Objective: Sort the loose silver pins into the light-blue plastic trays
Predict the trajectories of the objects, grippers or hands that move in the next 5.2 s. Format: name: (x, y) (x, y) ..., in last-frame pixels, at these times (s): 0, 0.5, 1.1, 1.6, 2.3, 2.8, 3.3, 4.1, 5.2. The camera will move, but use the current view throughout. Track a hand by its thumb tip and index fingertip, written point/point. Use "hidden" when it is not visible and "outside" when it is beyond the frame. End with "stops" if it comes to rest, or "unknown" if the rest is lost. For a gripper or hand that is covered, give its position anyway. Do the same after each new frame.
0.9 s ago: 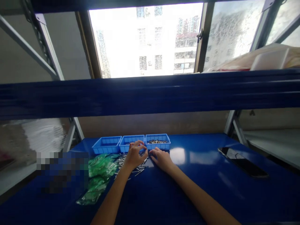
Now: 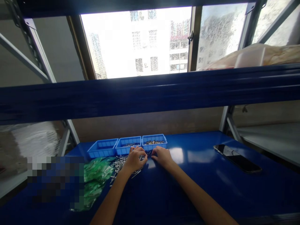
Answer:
silver pin: hidden (149, 155) (148, 156) (146, 152) (132, 145) hidden hidden hidden hidden
silver pin: hidden hidden hidden hidden hidden hidden (148, 157) (149, 151) (135, 144)
left hand: (147, 156)/(148, 159) (145, 153)/(146, 157) (146, 152)/(146, 155) (147, 153)/(148, 155) (133, 142)/(133, 142) (133, 142)/(131, 139) (144, 149)/(144, 154) (148, 152)/(148, 152) (137, 143)/(136, 143)
right hand: (153, 156)/(153, 155) (152, 156)/(151, 154) (150, 157)/(151, 157) (147, 151)/(147, 151) (147, 160)/(144, 155) (148, 161)/(144, 157) (150, 159)/(150, 155) (151, 149)/(150, 149) (148, 160)/(145, 155)

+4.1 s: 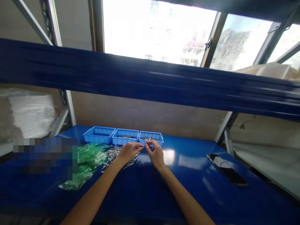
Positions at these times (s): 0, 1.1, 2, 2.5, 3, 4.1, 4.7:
silver pin: (144, 146) (131, 137) hidden hidden hidden hidden hidden
silver pin: hidden hidden hidden (140, 154) (143, 147) (127, 135) hidden
left hand: (143, 147)/(142, 148) (133, 137)/(133, 137) (131, 137)/(132, 134) (138, 143)/(136, 148) (142, 149)/(141, 147) (126, 134)/(126, 135) (125, 134)/(125, 131)
right hand: (146, 144)/(145, 145) (141, 155)/(139, 150) (140, 157)/(140, 156) (140, 154)/(143, 155) (143, 144)/(145, 147) (137, 157)/(138, 153) (139, 156)/(139, 156)

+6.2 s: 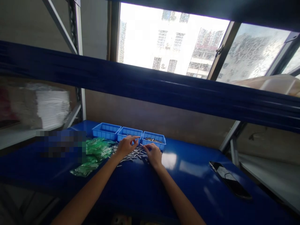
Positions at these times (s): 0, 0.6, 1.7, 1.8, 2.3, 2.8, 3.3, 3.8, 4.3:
left hand: (138, 141)/(140, 137) (143, 145)/(142, 145) (132, 138)/(134, 133) (134, 140)/(135, 137) (133, 140)/(135, 138) (138, 144)/(139, 144) (139, 150)/(139, 148) (138, 148)/(139, 148) (141, 147)/(141, 148)
right hand: (144, 146)/(144, 148) (147, 142)/(147, 145) (152, 144)/(152, 141) (152, 144)/(152, 141) (153, 145)/(151, 141) (146, 148)/(145, 145) (141, 152)/(141, 151) (140, 152)/(140, 152) (143, 148)/(142, 149)

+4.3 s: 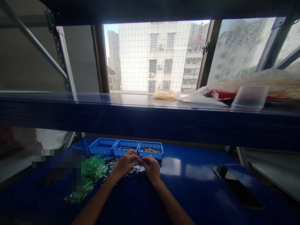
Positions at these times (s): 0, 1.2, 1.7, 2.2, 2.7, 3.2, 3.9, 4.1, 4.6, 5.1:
silver pin: (141, 160) (120, 146) hidden hidden hidden hidden hidden hidden hidden hidden
silver pin: hidden hidden hidden (145, 166) (145, 160) (142, 160) (126, 147) (123, 142) hidden hidden
left hand: (139, 159)/(140, 160) (123, 145)/(123, 149) (123, 145)/(124, 145) (145, 163)/(146, 161) (145, 162)/(144, 164) (142, 159)/(142, 159) (127, 146)/(126, 148) (127, 146)/(124, 143) (139, 162)/(141, 158) (140, 165)/(141, 165)
right hand: (141, 160)/(141, 161) (144, 162)/(143, 164) (144, 169)/(141, 168) (146, 167)/(146, 167) (146, 161)/(145, 160) (146, 161)/(145, 162) (143, 164)/(141, 164) (142, 163)/(139, 162) (150, 157)/(148, 156) (148, 160)/(146, 159)

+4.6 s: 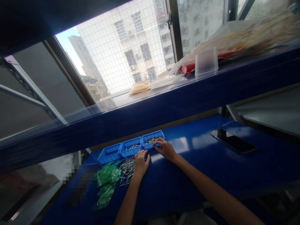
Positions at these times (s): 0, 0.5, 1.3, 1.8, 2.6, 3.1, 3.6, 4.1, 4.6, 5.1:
silver pin: (153, 146) (152, 149) (151, 154) (152, 152) (133, 147) hidden hidden hidden hidden hidden
left hand: (148, 155)/(149, 151) (149, 157)/(151, 156) (150, 154)/(152, 152) (152, 155)/(152, 154) (134, 149)/(135, 147) (130, 147)/(129, 145) (140, 152)/(142, 149) (149, 157)/(152, 156) (147, 154)/(149, 153) (150, 153)/(151, 154)
right hand: (155, 147)/(153, 146) (155, 150)/(153, 150) (153, 154)/(153, 154) (154, 149)/(154, 150) (155, 156)/(153, 154) (153, 159)/(150, 157) (154, 155)/(154, 155) (152, 157)/(152, 155) (151, 158)/(151, 156) (152, 150)/(153, 150)

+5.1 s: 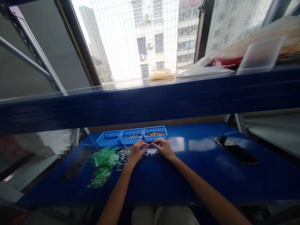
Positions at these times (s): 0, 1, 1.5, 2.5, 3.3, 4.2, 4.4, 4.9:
silver pin: (150, 144) (127, 133) hidden hidden hidden hidden hidden hidden
silver pin: hidden hidden hidden (151, 138) (133, 132) hidden hidden hidden
left hand: (149, 146)/(149, 146) (127, 134)/(127, 132) (140, 137)/(145, 136) (148, 141)/(151, 139) (134, 134)/(134, 130) (145, 139)/(145, 146) (141, 139)/(142, 142) (145, 143)/(146, 145)
right hand: (152, 143)/(152, 143) (154, 150)/(152, 149) (150, 148)/(150, 146) (153, 138)/(153, 139) (148, 149)/(145, 142) (149, 147)/(146, 145) (148, 148)/(145, 145) (148, 151)/(146, 147)

